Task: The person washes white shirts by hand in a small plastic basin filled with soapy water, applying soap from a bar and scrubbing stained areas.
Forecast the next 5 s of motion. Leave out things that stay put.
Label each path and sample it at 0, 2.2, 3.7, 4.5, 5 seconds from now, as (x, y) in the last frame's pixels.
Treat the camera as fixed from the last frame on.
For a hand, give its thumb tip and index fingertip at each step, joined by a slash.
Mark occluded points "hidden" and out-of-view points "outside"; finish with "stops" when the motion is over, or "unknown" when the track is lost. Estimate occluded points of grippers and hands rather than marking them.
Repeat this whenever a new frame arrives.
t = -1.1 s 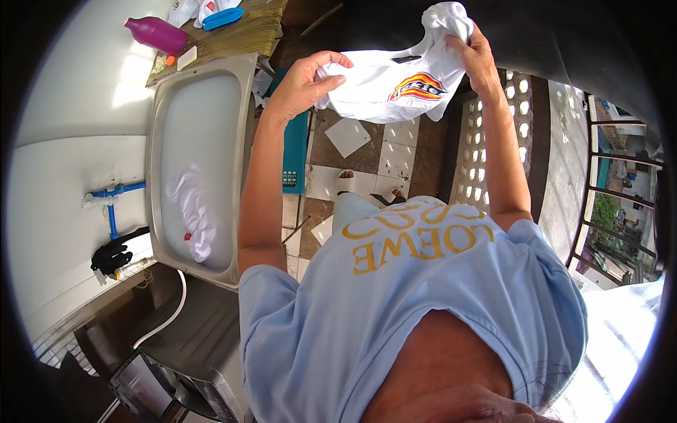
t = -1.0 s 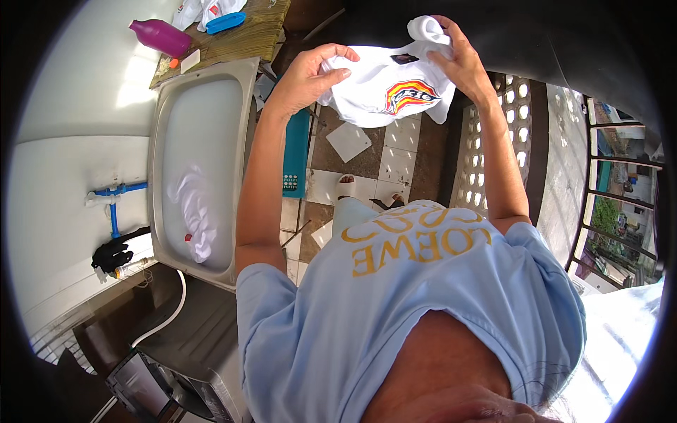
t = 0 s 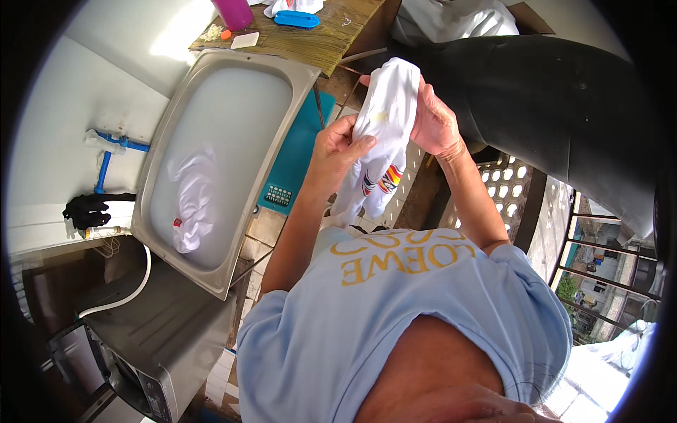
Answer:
white T-shirt with colorful logo: (379, 137) (172, 83) (208, 115) (202, 129) (204, 124)
cream soap bar: (245, 41) (245, 41) (237, 44) (199, 98) (173, 129)
left hand: (373, 141)/(374, 120) (117, 6)/(124, 4) (201, 132)/(200, 123) (195, 134)/(190, 124) (174, 154)/(192, 122)
right hand: (431, 84)/(389, 66) (218, 53)/(218, 38) (250, 46)/(236, 39) (199, 97)/(193, 100) (177, 138)/(174, 136)

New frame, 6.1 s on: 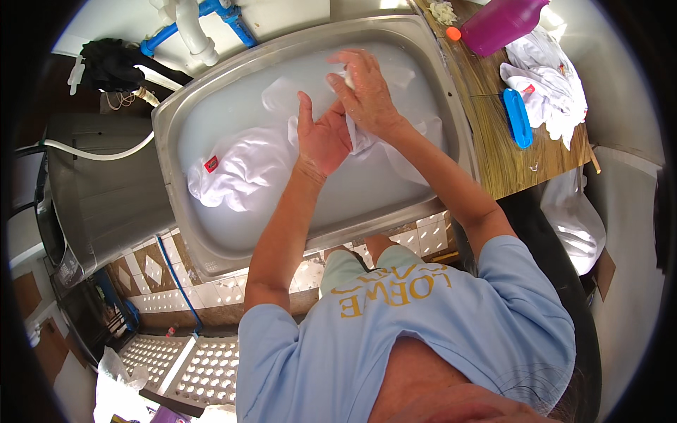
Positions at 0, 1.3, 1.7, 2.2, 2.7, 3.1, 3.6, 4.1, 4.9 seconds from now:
white T-shirt with colorful logo: (365, 132) (322, 125) stops
white T-shirt with colorful logo: hidden (555, 90) (569, 95) (596, 172) (600, 300) (562, 353) (508, 365) (472, 326) (478, 302)
cream soap bar: (347, 77) (477, 79) stops
left hand: (298, 93)/(359, 91) (217, 176)/(216, 164) (321, 132)/(315, 114) (535, 152)/(544, 124) (618, 237)/(619, 229) (566, 346)/(582, 315) (567, 298)/(570, 299) (534, 260)/(527, 270) (469, 261)/(474, 253)
right hand: (343, 65)/(348, 51) (572, 84)/(579, 86) (615, 101)/(612, 95) unknown

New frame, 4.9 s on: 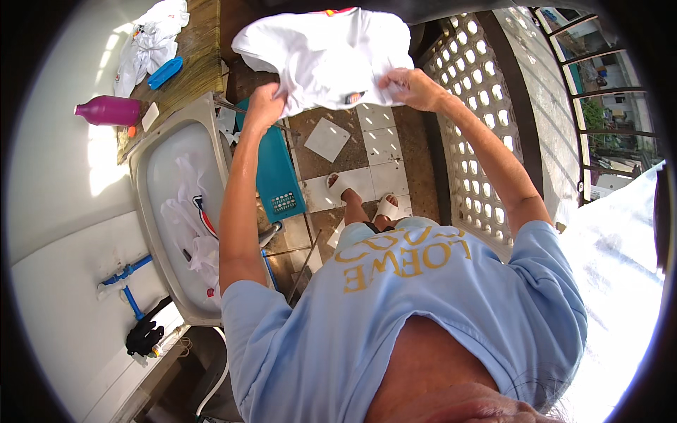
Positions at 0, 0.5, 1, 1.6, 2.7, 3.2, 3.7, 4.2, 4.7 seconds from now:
white T-shirt with colorful logo: (326, 55) (323, 88) (309, 70) (361, 64) (420, 75) (383, 37) (350, 33) (344, 44) (348, 32)
left hand: (272, 84)/(268, 79) (192, 30)/(208, 25) (175, 28)/(192, 23) (311, 7)/(317, 6) (306, 53)/(317, 46) outside outside outside outside
right hand: (395, 93)/(389, 86) outside outside (334, 52)/outside (483, 37)/(468, 38) outside outside outside outside

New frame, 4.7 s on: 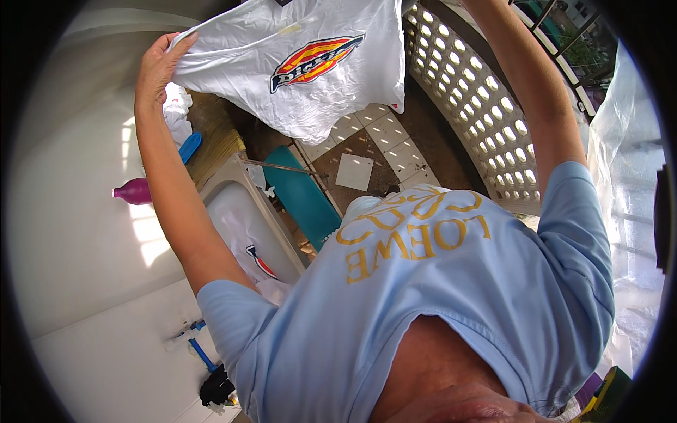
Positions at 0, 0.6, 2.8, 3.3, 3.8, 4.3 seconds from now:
white T-shirt with colorful logo: (307, 61) (387, 58) (161, 241) (189, 237) (211, 234) (234, 233)
left hand: (197, 36)/(186, 37) (361, 84)/(361, 72) (93, 276)/(91, 274) unknown
right hand: outside outside (139, 214)/(115, 223) unknown

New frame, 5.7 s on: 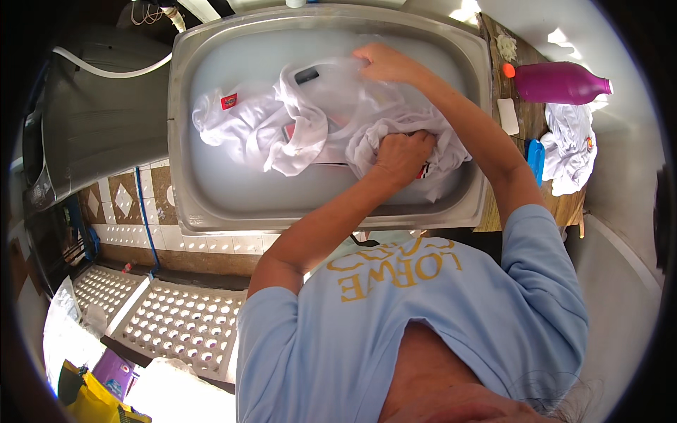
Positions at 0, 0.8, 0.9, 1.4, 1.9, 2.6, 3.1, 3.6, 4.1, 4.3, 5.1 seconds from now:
white T-shirt with colorful logo: (330, 106) (302, 85) stops
white T-shirt with colorful logo: (410, 148) (399, 140) (403, 142) (406, 128) (403, 126) (392, 129) (408, 130) (408, 140) (411, 144) (408, 145) (409, 135)
cream soap bar: (508, 116) (508, 116) (508, 116) (502, 105) (519, 106) (418, 98) (387, 87) (398, 82) (409, 83) (386, 95) (429, 81)
left hand: (420, 151)/(425, 143) (405, 114)/(407, 110) (409, 108)/(412, 107) (419, 95)/(426, 86) (396, 99)/(404, 85) (377, 99)/(388, 90) (381, 84)/(397, 78) (368, 76)/(403, 80) (363, 76)/(409, 88) (354, 75)/(397, 84) (376, 81)/(412, 94)
right hand: (352, 70)/(353, 60) (362, 38)/(358, 45) (410, 65)/(403, 73) (494, 95)/(509, 83) (512, 110)/(518, 92) (423, 80)/(418, 73) (379, 81)/(381, 69) (384, 77)/(386, 69) (394, 78)/(395, 71) (376, 87)/(381, 81) (426, 62)/(422, 64)

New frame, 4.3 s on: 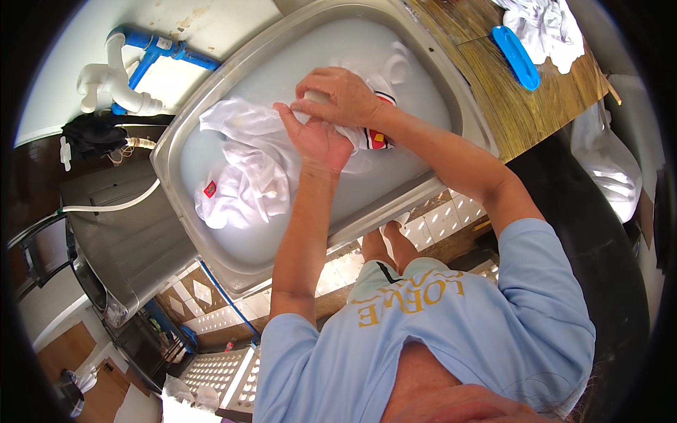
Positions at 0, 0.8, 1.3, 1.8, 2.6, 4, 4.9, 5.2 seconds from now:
white T-shirt with colorful logo: (372, 127) (371, 115) (371, 114) (373, 121) (369, 114) (367, 111) (358, 113) (345, 120)
cream soap bar: (315, 98) (352, 55) (378, 55) (333, 70) (405, 39) (445, 31) hidden hidden
purple plastic bottle: outside outside outside outside outside outside (398, 7) (373, 55)
left hand: (273, 105)/(326, 80) (297, 94)/(343, 78) (347, 95)/(349, 81) (345, 103)/(348, 93) (357, 102)/(347, 79) (352, 104)/(343, 100) (317, 96)/(318, 83) (298, 100)/(300, 81)
right hand: (302, 99)/(307, 89) (336, 41)/(339, 44) (365, 30)/(356, 30) (311, 74)/(320, 67) (386, 10)/(393, 12) outside (443, 43)/outside (435, 71)/(364, 22)

